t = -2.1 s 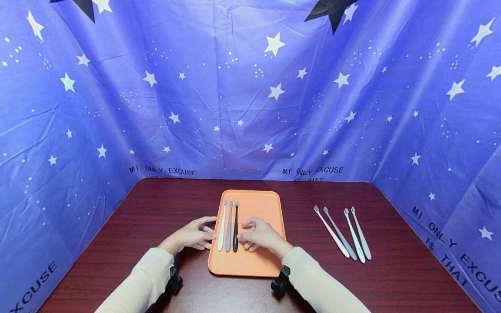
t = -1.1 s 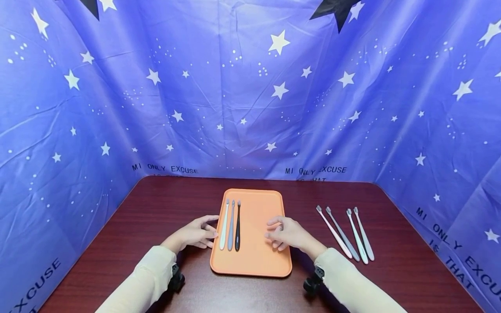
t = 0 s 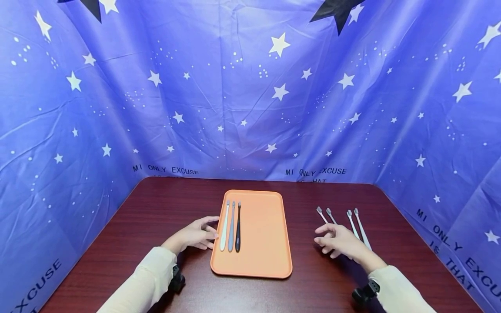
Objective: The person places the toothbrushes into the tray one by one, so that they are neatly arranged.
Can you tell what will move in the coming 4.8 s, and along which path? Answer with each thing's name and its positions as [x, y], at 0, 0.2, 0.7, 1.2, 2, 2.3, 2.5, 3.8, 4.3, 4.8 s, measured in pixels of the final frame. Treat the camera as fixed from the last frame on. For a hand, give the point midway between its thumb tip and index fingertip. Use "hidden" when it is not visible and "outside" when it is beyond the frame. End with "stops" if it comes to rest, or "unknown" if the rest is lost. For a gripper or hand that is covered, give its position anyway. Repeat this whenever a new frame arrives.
pink toothbrush: [330, 227] [330, 227] [330, 227] [335, 234] [332, 234] [331, 234] [331, 234] [312, 222] [294, 222] [275, 222]
dark gray toothbrush: [335, 223] [335, 223] [335, 223] [343, 234] stops
right hand: [319, 238] [329, 239] [346, 243] [349, 244] [344, 247] [342, 247] [342, 248] [320, 237] [302, 235] [280, 235]

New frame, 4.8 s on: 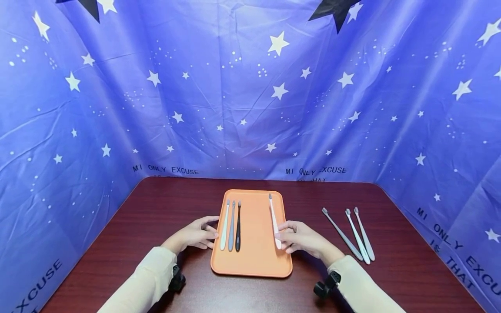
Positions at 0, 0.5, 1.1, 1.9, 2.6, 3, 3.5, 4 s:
pink toothbrush: [275, 222] [262, 222] [249, 224] [245, 226] stops
right hand: [280, 235] [265, 235] [252, 237] [247, 238] [248, 237] [248, 237] [254, 237] [269, 237]

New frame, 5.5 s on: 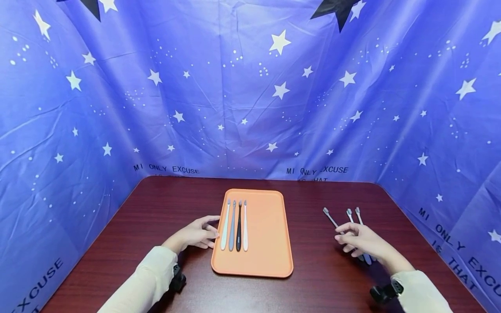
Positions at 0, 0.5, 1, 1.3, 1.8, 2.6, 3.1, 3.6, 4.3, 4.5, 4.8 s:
dark gray toothbrush: [337, 227] [337, 227] [343, 235] [341, 235] [340, 236] [335, 229] [323, 227] [305, 224] [281, 223] [275, 224] [268, 224]
pale blue toothbrush: [352, 222] [352, 222] [354, 229] [353, 231] [353, 233] [359, 237] stops
light gray toothbrush: [362, 224] [362, 224] [362, 224] [360, 227] [359, 229] [366, 235] stops
right hand: [341, 237] [357, 242] [358, 244] [357, 246] [354, 247] [346, 242] [331, 240] [312, 234] [287, 234] [280, 235] [272, 235]

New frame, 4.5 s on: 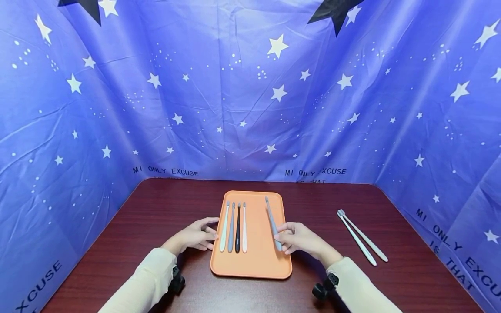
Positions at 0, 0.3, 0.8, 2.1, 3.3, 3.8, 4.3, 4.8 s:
dark gray toothbrush: [273, 223] [266, 224] [258, 225] [252, 229] stops
right hand: [279, 236] [271, 237] [261, 237] [255, 238] stops

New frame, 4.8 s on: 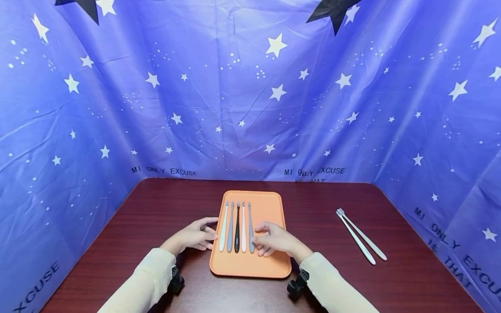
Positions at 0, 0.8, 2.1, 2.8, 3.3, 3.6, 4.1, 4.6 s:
right hand: [257, 236] [283, 235] [339, 237] [367, 242] [370, 246] [369, 247] [365, 248] [363, 249]

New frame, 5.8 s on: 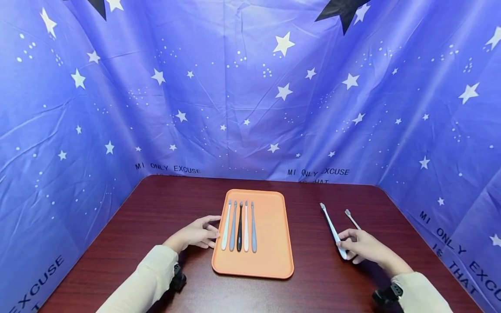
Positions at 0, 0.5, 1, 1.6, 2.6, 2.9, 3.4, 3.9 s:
pale blue toothbrush: [334, 231] [316, 228] [297, 227] [282, 226] [264, 226] stops
right hand: [342, 245] [323, 240] [303, 239] [286, 237] [267, 238] stops

